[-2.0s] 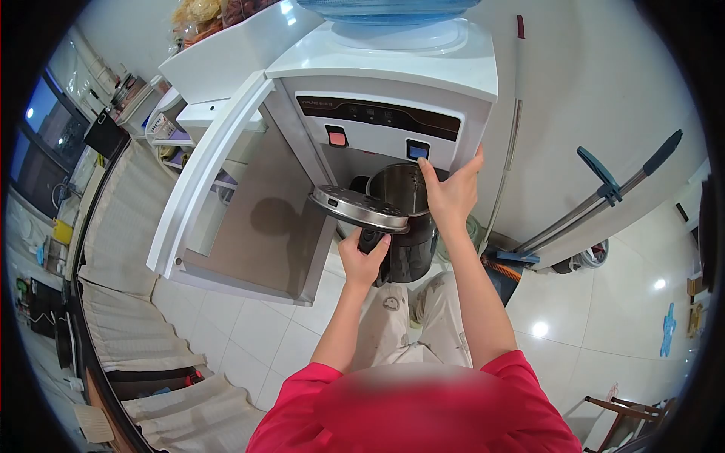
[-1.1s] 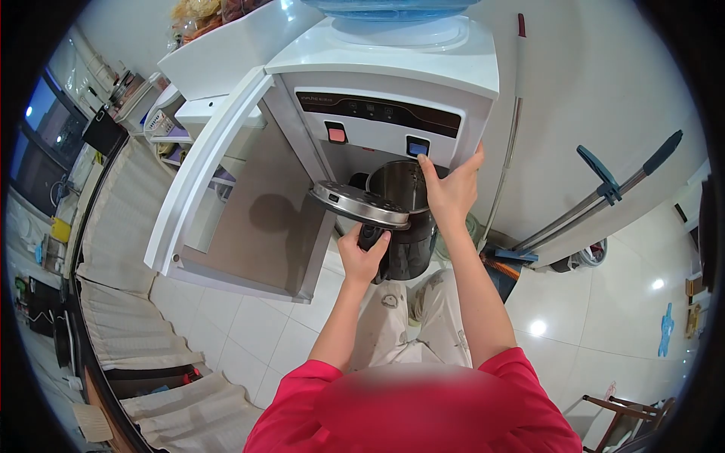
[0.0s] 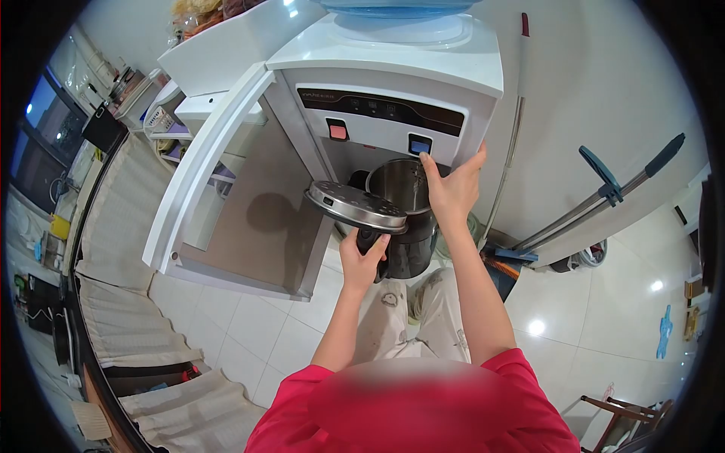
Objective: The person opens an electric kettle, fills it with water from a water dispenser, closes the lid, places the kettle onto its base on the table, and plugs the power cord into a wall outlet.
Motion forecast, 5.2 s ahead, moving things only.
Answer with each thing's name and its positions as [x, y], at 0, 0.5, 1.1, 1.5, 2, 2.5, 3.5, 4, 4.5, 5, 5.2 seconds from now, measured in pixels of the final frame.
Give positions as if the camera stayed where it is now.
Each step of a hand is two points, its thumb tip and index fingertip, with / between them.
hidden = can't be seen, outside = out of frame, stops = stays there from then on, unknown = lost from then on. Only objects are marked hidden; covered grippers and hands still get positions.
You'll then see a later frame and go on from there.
left hand: [387, 234]/[383, 232] [382, 232]/[378, 226] [386, 229]/[378, 231] [389, 227]/[380, 227] [388, 223]/[377, 218] [385, 224]/[376, 218] [381, 217]/[372, 217] [380, 226]/[370, 220] stops

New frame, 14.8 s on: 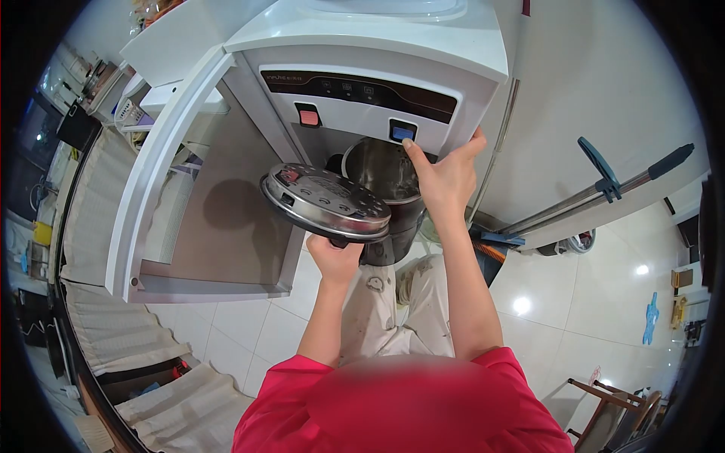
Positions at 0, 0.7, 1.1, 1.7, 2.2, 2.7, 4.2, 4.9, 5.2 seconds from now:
left hand: [358, 229]/[347, 218] [361, 235]/[333, 213] [361, 232]/[339, 213] [364, 230]/[352, 220] stops

